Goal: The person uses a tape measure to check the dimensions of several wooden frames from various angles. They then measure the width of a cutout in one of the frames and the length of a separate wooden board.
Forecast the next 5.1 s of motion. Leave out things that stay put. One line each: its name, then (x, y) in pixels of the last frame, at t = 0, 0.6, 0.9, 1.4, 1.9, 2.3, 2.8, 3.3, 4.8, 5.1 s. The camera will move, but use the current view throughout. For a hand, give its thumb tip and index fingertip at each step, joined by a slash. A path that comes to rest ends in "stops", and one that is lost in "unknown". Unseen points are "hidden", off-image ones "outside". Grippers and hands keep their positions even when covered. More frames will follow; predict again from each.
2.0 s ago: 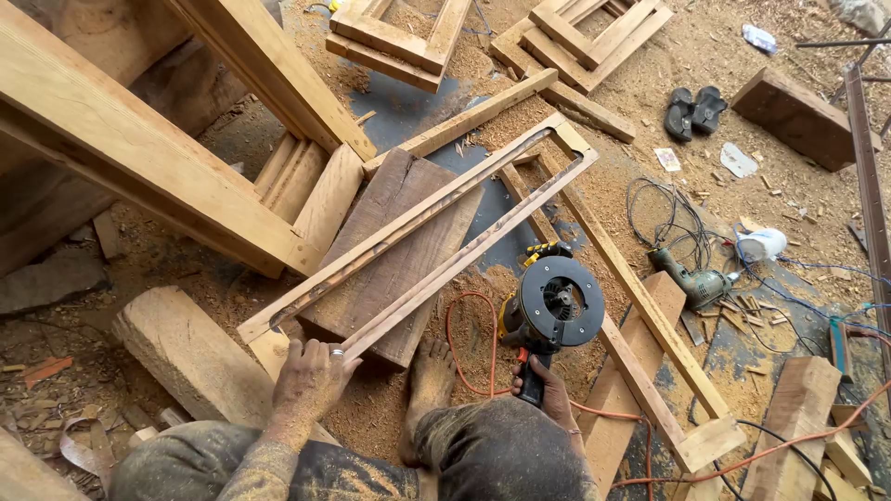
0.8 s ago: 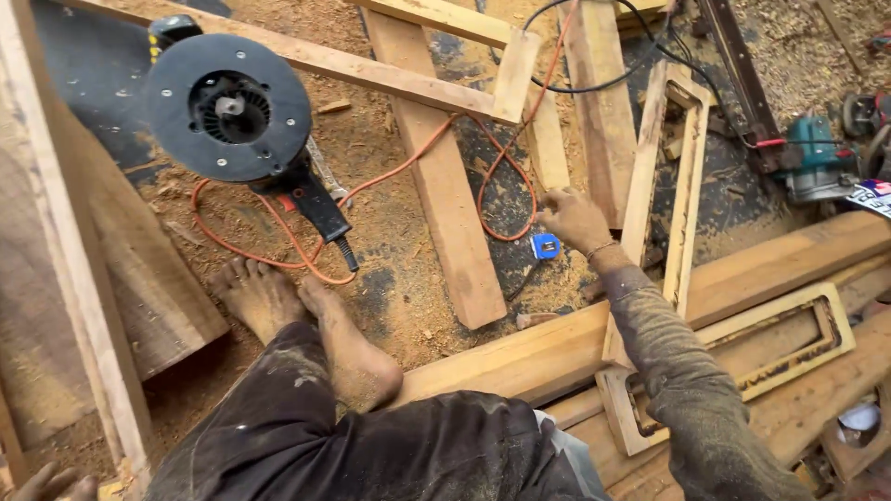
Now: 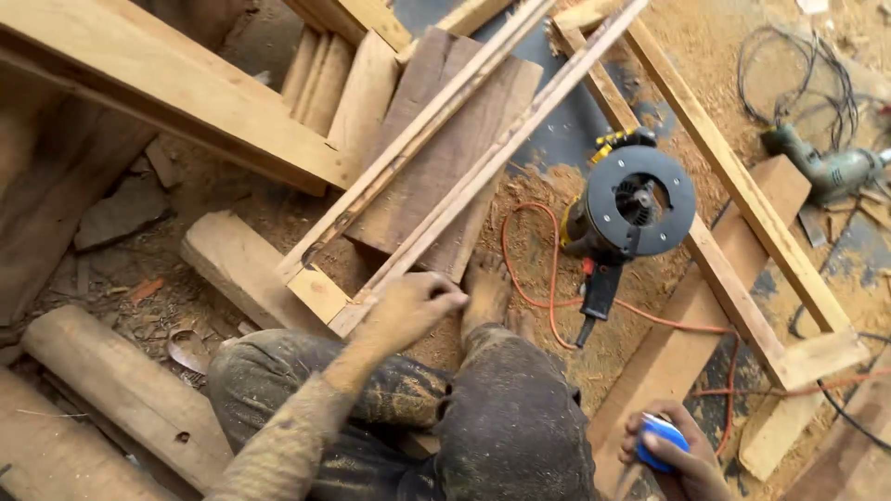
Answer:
blue tape measure: (661, 443) (482, 296) (489, 299) (501, 310) (506, 312) (508, 312) (511, 310) (510, 303) stops
narrow wooden frame with routed cutout: (466, 139) (466, 139) (459, 157) (467, 150) (460, 158) (456, 159) (453, 158) (440, 147) (416, 162) (415, 164)
left hand: (461, 297)/(454, 300) (410, 203)/(405, 207) (389, 188)/(384, 192) (395, 195)/(385, 200) (392, 195)/(382, 198) (392, 196)/(381, 199) (393, 198)/(381, 198) (387, 197)/(379, 199) (380, 204)/(371, 205) (380, 203)/(370, 202)
right hand: (656, 437)/(650, 415) (482, 278)/(482, 283) (483, 289)/(490, 298) (481, 287)/(486, 303) (486, 289)/(492, 305) stops

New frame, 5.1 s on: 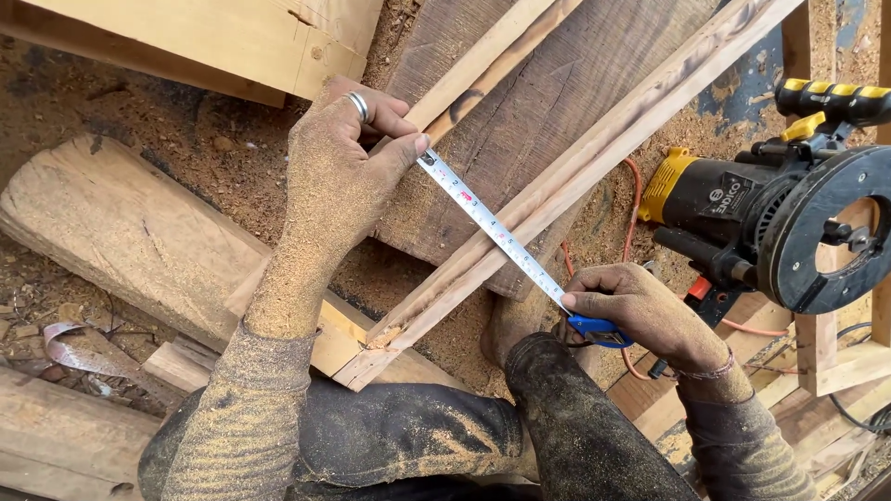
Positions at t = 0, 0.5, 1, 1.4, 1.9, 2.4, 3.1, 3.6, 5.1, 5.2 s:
blue tape measure: (596, 330) (596, 331) (595, 334) (590, 333) (586, 334) (606, 333) (625, 323) (633, 315) outside outside
narrow wooden frame with routed cutout: (546, 109) (540, 112) (542, 113) (546, 98) (563, 93) (570, 112) (567, 84) (589, 83) (596, 46) (602, 48)
left hand: (421, 141)/(401, 135) (421, 139)/(400, 136) (421, 143)/(398, 139) (421, 142)/(398, 142) (418, 136)/(397, 136) (440, 159)/(412, 100) (413, 167)/(390, 110) (413, 169)/(388, 126) (402, 164)/(377, 102) (398, 168)/(374, 113)
right hand: (566, 301)/(571, 319) (566, 302)/(567, 318) (564, 304)/(567, 321) (559, 301)/(562, 320) (558, 301)/(560, 320) (589, 293)/(583, 314) (615, 279)/(598, 296) (624, 272)/(608, 285) outside outside

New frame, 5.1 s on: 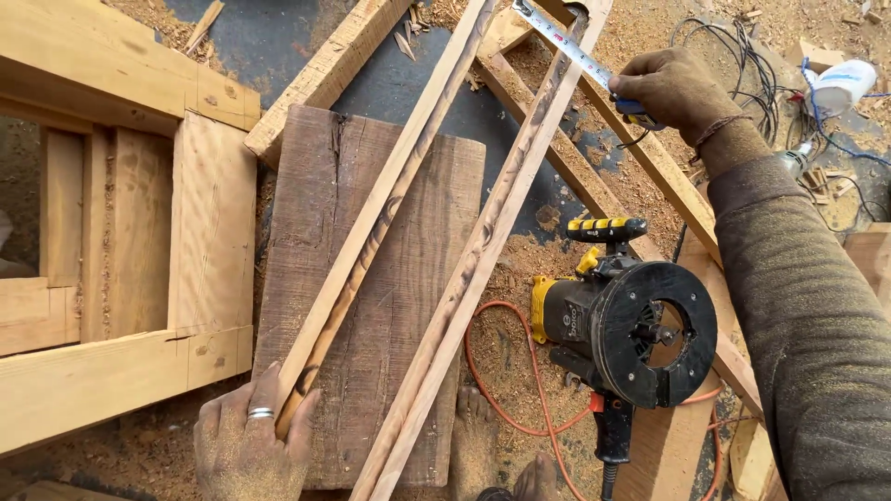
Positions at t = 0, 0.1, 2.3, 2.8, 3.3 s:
blue tape measure: (629, 106) (630, 101) (603, 84) (606, 100) (603, 119)
right hand: (612, 82)/(622, 84) (611, 79)/(619, 82) (586, 65)/(595, 71) (586, 81)/(591, 85) (578, 100)/(579, 104)

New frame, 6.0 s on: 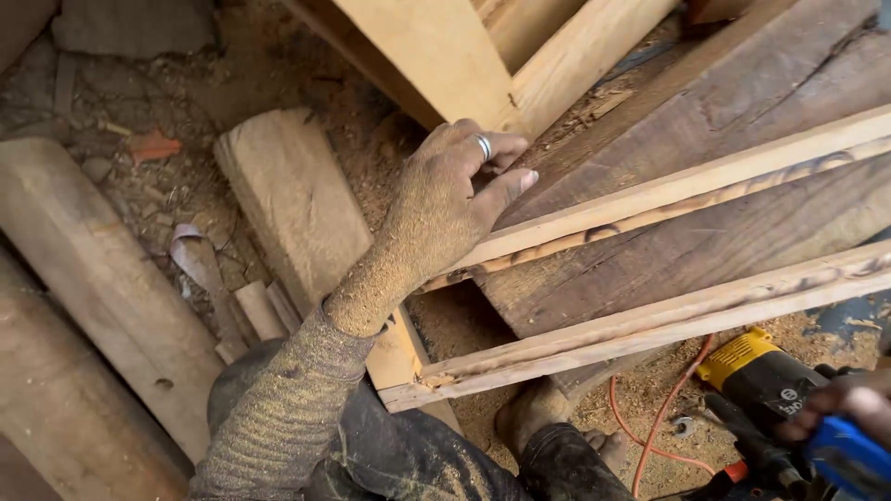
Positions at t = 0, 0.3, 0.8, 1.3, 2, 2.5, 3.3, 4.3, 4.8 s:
blue tape measure: (849, 456) (604, 426) (527, 458) (529, 472) (524, 469) (519, 465) stops
narrow wooden frame with routed cutout: (752, 234) (744, 245) (720, 232) (719, 232) (712, 233) (714, 236) (706, 228) stops
left hand: (532, 178)/(519, 144) (513, 266)/(485, 264) (469, 308)/(463, 309) (443, 289)/(446, 300) (438, 280)/(422, 300) (434, 275)/(418, 249) (431, 271)/(425, 269) stops
right hand: (856, 405)/(833, 407) (591, 371)/(584, 389) (505, 406)/(506, 431) (505, 422)/(507, 454) (496, 426)/(498, 459) (494, 423)/(494, 455) (491, 426)/(491, 452) stops

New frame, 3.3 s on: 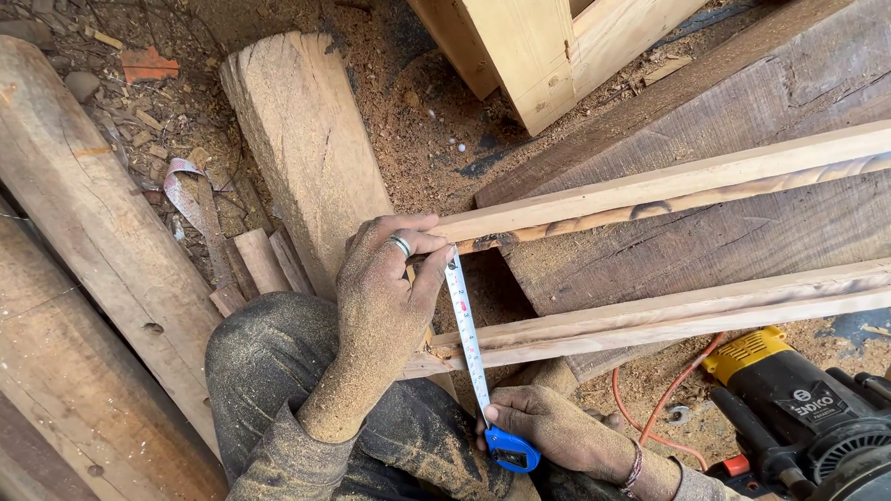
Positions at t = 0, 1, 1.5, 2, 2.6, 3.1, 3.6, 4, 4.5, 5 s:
narrow wooden frame with routed cutout: (766, 234) (771, 231) (768, 229) (739, 240) (742, 239) (745, 238) (743, 236) (741, 237) (732, 239) (700, 244)

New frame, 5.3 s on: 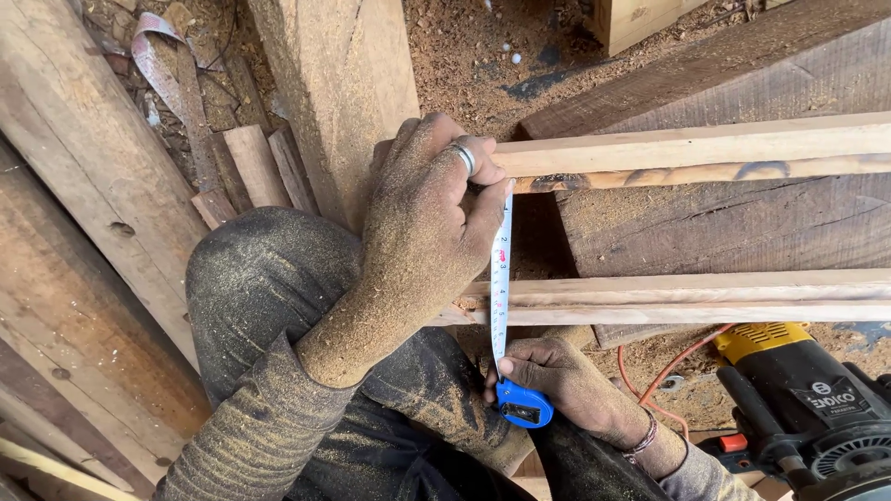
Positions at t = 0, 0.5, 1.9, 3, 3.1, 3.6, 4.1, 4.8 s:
blue tape measure: (523, 404) (523, 404) (521, 405) (596, 442) (640, 492) (540, 392) (528, 379) (530, 376)
narrow wooden frame with routed cutout: (828, 223) (828, 236) (854, 255) outside outside outside outside outside
left hand: (503, 180)/(490, 167) (503, 189)/(485, 183) (498, 193)/(477, 191) (488, 210)/(481, 200) (482, 202)/(479, 184) (505, 178)/(520, 150) (516, 172)/(533, 148) (528, 180)/(543, 159)
right hand: (503, 360)/(491, 385) (502, 360)/(493, 387) (499, 363)/(491, 386) (604, 397)/(571, 403) (671, 442)/(624, 437) (539, 346)/(524, 358) (525, 334)/(513, 347) (530, 335)/(521, 349)

